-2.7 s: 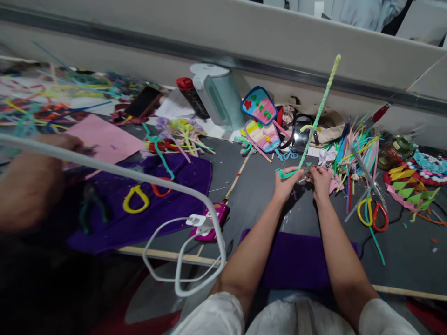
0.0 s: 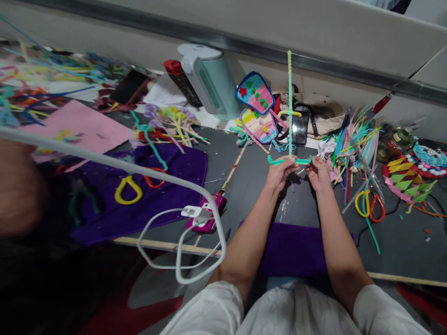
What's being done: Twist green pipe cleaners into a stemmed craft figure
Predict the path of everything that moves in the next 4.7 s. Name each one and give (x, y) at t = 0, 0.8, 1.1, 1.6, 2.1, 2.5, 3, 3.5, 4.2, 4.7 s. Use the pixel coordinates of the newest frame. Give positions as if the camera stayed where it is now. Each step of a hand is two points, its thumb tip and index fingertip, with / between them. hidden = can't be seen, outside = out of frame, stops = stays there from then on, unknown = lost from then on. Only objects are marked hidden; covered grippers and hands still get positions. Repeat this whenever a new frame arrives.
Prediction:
green and yellow pipe cleaner figure: (291, 135) (315, 146) (302, 137) (290, 138) (307, 144) (291, 138) (295, 138) (316, 147) (292, 138) (302, 140)
left hand: (296, 159)/(295, 158) (303, 166)/(304, 166) (299, 161)/(298, 161) (295, 159)/(294, 159) (302, 163)/(302, 165) (296, 160)/(294, 160) (298, 160)/(296, 160) (304, 167)/(305, 167) (295, 162)/(294, 161) (300, 162)/(298, 163)

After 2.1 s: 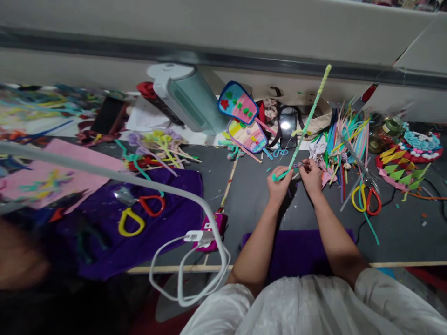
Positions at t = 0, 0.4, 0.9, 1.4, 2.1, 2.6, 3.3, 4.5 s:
green and yellow pipe cleaner figure: (297, 149) (281, 146) (284, 145) (306, 151) (281, 146) (292, 146) (287, 146) (278, 147)
left hand: (294, 170)/(294, 171) (288, 168)/(287, 166) (290, 167)/(288, 167) (296, 173)/(298, 172) (287, 169)/(287, 168) (293, 169)/(291, 170) (289, 168)/(288, 167) (288, 166)/(287, 163)

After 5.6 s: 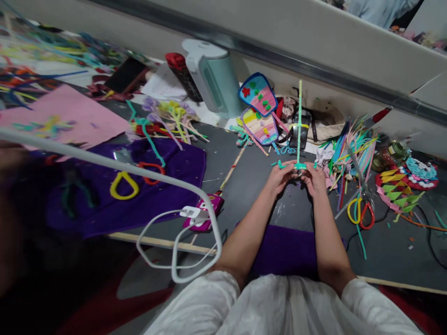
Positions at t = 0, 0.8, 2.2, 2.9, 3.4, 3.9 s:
left hand: (296, 166)/(296, 163) (295, 165)/(294, 163) (291, 163)/(292, 164) (297, 171)/(293, 164) (289, 166)/(292, 158) (286, 170)/(290, 151)

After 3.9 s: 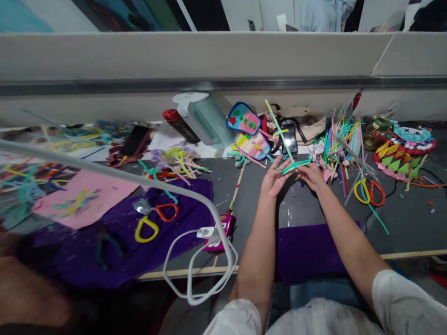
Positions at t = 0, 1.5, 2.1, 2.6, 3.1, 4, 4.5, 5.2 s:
green and yellow pipe cleaner figure: (286, 146) (289, 147) (308, 165) (305, 163) (291, 154) (277, 150) (279, 150) (282, 151)
left hand: (283, 171)/(282, 154) (282, 175)/(280, 154) (286, 186)/(295, 167) (286, 183)/(293, 165) (292, 174)/(293, 159) (285, 165)/(283, 154) (283, 163)/(283, 154) (282, 162)/(285, 155)
right hand: (296, 167)/(298, 166) (308, 154)/(308, 154) (314, 150)/(312, 154) (316, 147)/(312, 150) (305, 159)/(305, 154) (335, 156)/(336, 157) (338, 155)/(338, 154) (334, 154)/(334, 158)

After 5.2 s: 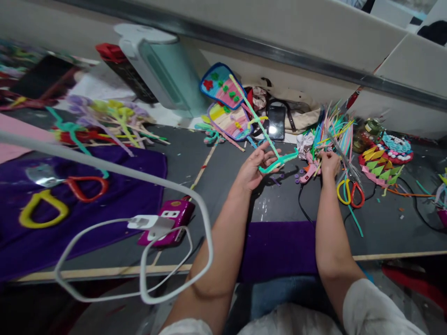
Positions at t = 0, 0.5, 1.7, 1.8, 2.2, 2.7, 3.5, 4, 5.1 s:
green and yellow pipe cleaner figure: (267, 137) (267, 138) (265, 138) (265, 138) (264, 137) (270, 138) (271, 139) (277, 134) (275, 132)
green pipe cleaner: hidden hidden (324, 129) (318, 133) (268, 135) (275, 156) (274, 157) (287, 152) (306, 149)
left hand: (265, 150)/(270, 142) (265, 149)/(270, 143) (269, 153)/(269, 142) (269, 153)/(270, 143) (270, 156)/(269, 144) (276, 166)/(274, 143) (268, 155)/(273, 145) (277, 159)/(272, 140) (274, 157)/(270, 142)

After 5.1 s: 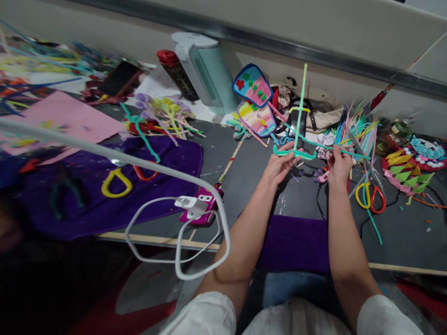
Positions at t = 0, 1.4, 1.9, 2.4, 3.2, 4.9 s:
green and yellow pipe cleaner figure: (298, 129) (298, 131) (295, 129) (292, 128) (291, 128) (306, 133)
green pipe cleaner: (327, 147) (302, 152) (297, 152) (294, 152) (293, 151) (303, 154)
left hand: (295, 153)/(292, 139) (298, 156)/(295, 140) (297, 155)/(292, 138) (294, 154)/(290, 137) (294, 152)/(288, 137) (303, 156)/(303, 152)
right hand: (335, 142)/(335, 148) (312, 150)/(314, 151) (314, 149)/(314, 150) (315, 149)/(315, 153) (313, 147)/(314, 154) (298, 150)/(292, 149)

